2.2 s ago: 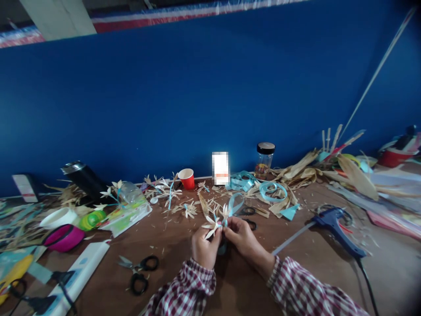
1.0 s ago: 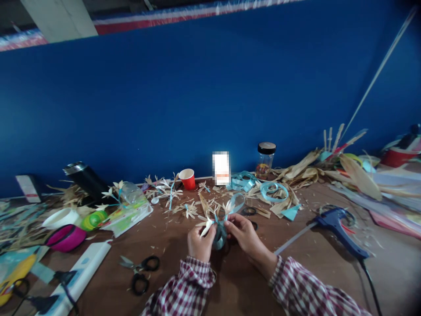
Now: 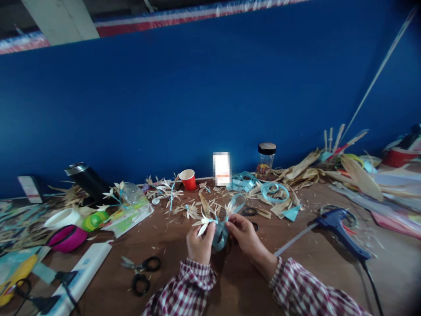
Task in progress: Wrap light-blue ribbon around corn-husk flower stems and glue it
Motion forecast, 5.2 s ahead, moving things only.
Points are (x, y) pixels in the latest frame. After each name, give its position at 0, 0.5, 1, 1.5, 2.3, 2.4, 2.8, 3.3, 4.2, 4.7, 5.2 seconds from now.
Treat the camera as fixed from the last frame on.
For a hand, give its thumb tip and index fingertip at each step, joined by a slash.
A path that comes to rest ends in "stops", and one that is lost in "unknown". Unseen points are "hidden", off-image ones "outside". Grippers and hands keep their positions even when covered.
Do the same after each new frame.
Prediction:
long light-blue ribbon: (221, 234) (220, 235) (223, 237) (223, 239) (222, 239) (222, 239) (222, 238) (220, 242) stops
left hand: (215, 223)/(215, 223) (217, 222)/(218, 230) (221, 224)/(219, 227) (224, 226)/(224, 230) (220, 224)/(219, 226) (220, 225)/(220, 226) (219, 225)/(220, 223) (217, 229)/(216, 239) (215, 229)/(217, 228) (216, 226)/(217, 233) (214, 230)/(218, 236)

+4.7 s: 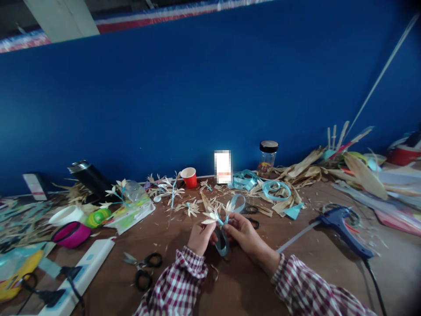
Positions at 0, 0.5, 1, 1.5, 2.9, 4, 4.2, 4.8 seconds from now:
left hand: (217, 223)/(218, 231) (215, 227)/(219, 234) (221, 227)/(222, 228) (223, 226)/(224, 228) (221, 225)/(222, 226) stops

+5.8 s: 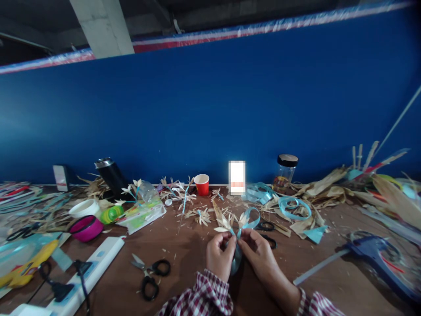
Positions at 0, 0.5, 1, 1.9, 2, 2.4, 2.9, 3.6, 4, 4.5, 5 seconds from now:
corn-husk flower sprig: (233, 228) (233, 229) (233, 229) (234, 231) (234, 231) (234, 230) (234, 230) (238, 231) (243, 225) (243, 225) (234, 231)
long light-blue ribbon: (237, 248) (237, 249) (237, 250) (236, 252) (236, 252) (236, 252) (237, 253) (227, 234) (210, 225) (218, 230) (194, 230)
left hand: (236, 236)/(236, 236) (235, 236)/(235, 236) (234, 234)/(235, 243) (237, 237)/(238, 240) (236, 236)/(238, 240) (237, 236)/(239, 237) (230, 240)/(235, 237) (217, 229)/(217, 226) (189, 209)/(193, 221) (211, 220)/(215, 215) (231, 237)/(236, 244)
right hand: (237, 239)/(236, 235) (237, 239)/(236, 234) (239, 238)/(237, 235) (241, 236)/(239, 235) (241, 236)/(239, 235) (239, 237)/(240, 233) (240, 237)/(238, 233) (242, 239)/(242, 238) (247, 231)/(248, 232) (248, 228)/(249, 229) (242, 240)/(240, 238)

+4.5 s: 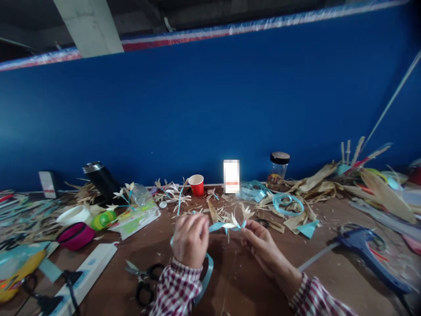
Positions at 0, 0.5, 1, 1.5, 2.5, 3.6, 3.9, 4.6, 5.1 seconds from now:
corn-husk flower sprig: (237, 223) (228, 230) (227, 231) (225, 232) (228, 225) stops
long light-blue ribbon: (212, 230) (188, 231) (186, 233) (188, 233) (191, 234) (191, 232) (193, 232) stops
left hand: (205, 220)/(208, 215) (225, 236)/(230, 243) (226, 240)/(232, 241) (225, 240)/(228, 246) (231, 232)/(232, 240) (231, 234)/(231, 244) stops
right hand: (241, 227)/(243, 227) (235, 239)/(234, 237) (234, 238)/(231, 237) (230, 240)/(230, 240) (234, 236)/(233, 234) (232, 235)/(230, 235) stops

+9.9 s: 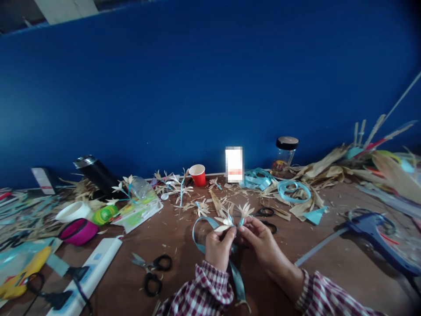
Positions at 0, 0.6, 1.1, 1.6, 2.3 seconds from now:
left hand: (236, 226)/(239, 235) (236, 229)/(238, 224) (237, 234)/(240, 237) (241, 235)/(241, 240) (239, 234)/(239, 244)

